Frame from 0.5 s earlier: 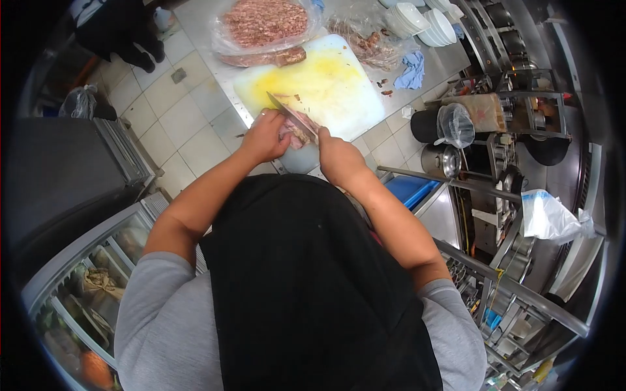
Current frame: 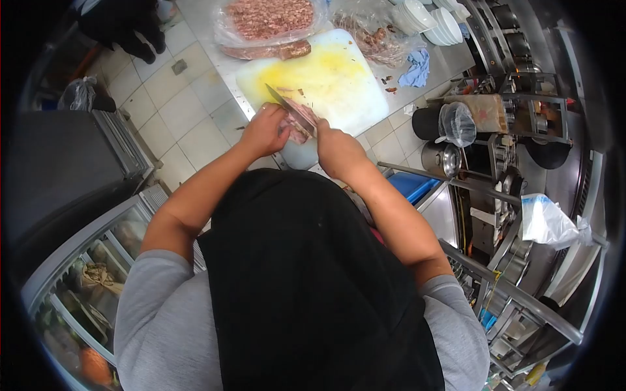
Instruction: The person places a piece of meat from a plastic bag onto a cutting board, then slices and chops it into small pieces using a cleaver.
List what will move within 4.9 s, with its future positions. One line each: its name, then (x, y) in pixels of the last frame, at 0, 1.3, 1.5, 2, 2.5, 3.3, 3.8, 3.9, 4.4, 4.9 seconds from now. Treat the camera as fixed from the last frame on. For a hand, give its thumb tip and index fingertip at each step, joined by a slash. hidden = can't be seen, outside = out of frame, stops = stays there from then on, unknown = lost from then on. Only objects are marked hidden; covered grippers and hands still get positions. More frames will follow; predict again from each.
steel cleaver: (294, 111) (294, 121) (285, 110) (289, 117) (281, 111) (277, 103) (338, 105) (361, 117) (357, 135) (357, 134)
pink sliced meat: (298, 124) (299, 121) (295, 120) (298, 120) (300, 117) (296, 116) (298, 121) (306, 124) (315, 128) (311, 124)
left hand: (288, 128)/(287, 114) (281, 127)/(283, 118) (279, 130)/(283, 120) (277, 127)/(281, 119) (273, 124)/(279, 118) (270, 123)/(276, 120) (281, 131)/(289, 104) (289, 141)/(309, 98) (303, 148)/(334, 127) (316, 137)/(320, 136)
right hand: (328, 145)/(327, 133) (324, 153)/(323, 144) (317, 145)/(315, 134) (319, 156)/(317, 144) (307, 145)/(307, 134) (304, 139)/(303, 127) (343, 139)/(348, 132) (360, 151)/(364, 145) (351, 161)/(357, 159) (352, 162)/(358, 159)

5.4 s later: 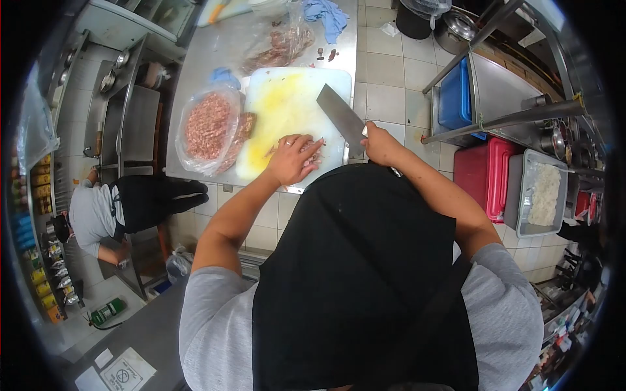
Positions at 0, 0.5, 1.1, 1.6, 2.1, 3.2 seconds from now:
steel cleaver: (344, 118) (338, 121) (316, 132) (315, 123) (294, 127) (277, 130)
pink sliced meat: (305, 156) (303, 139) stops
left hand: (316, 168)/(322, 142) (310, 125)/(287, 122) (319, 149)/(286, 128) (305, 140)/(291, 130) (302, 139)/(291, 132) (299, 144)/(290, 136)
right hand: (365, 142)/(368, 130) (365, 144)/(366, 132) (355, 146)/(351, 138) (353, 136)/(347, 126) (332, 134)/(328, 128) (317, 133)/(311, 126)

